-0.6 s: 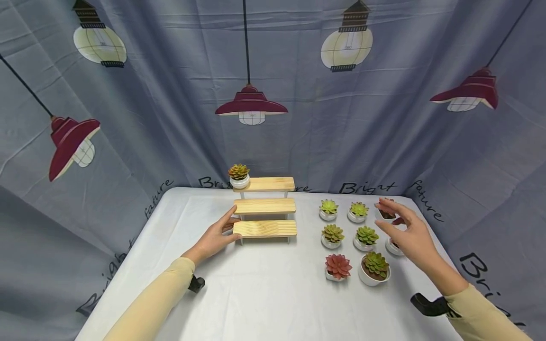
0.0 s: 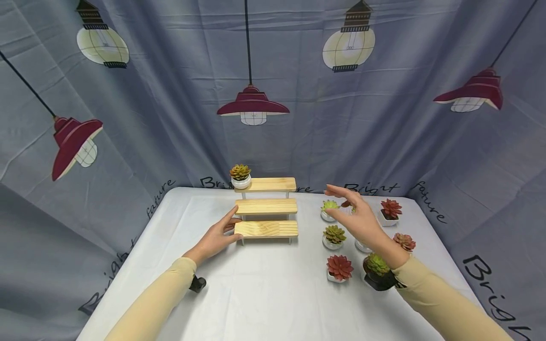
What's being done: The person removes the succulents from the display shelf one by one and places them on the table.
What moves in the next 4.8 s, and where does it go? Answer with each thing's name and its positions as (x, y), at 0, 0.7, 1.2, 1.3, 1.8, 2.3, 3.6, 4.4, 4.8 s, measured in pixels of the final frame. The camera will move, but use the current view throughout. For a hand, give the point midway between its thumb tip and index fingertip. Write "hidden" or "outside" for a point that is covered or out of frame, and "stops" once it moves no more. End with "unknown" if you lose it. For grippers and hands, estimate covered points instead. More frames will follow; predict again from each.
yellow-green succulent in round white pot: (241, 176) (241, 176) (241, 176) (241, 176) (241, 176) (241, 176) (240, 176) (247, 169) (256, 168)
right hand: (333, 198) (286, 194) (269, 186) (266, 184) (260, 179) (253, 179) (247, 180) (254, 172) (265, 172)

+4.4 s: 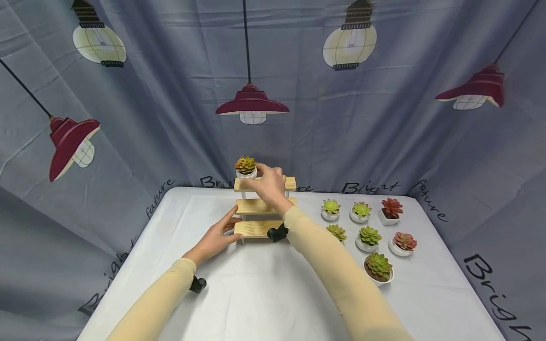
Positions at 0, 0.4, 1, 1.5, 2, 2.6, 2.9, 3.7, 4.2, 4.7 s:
yellow-green succulent in round white pot: (247, 169) (256, 168) (289, 178) (323, 190) (357, 207) (397, 228) (408, 240) (418, 263) (416, 272) (415, 275)
right hand: (254, 172) (265, 172) (298, 181) (333, 194) (367, 210) (406, 232) (417, 243) (429, 267) (429, 276) (427, 279)

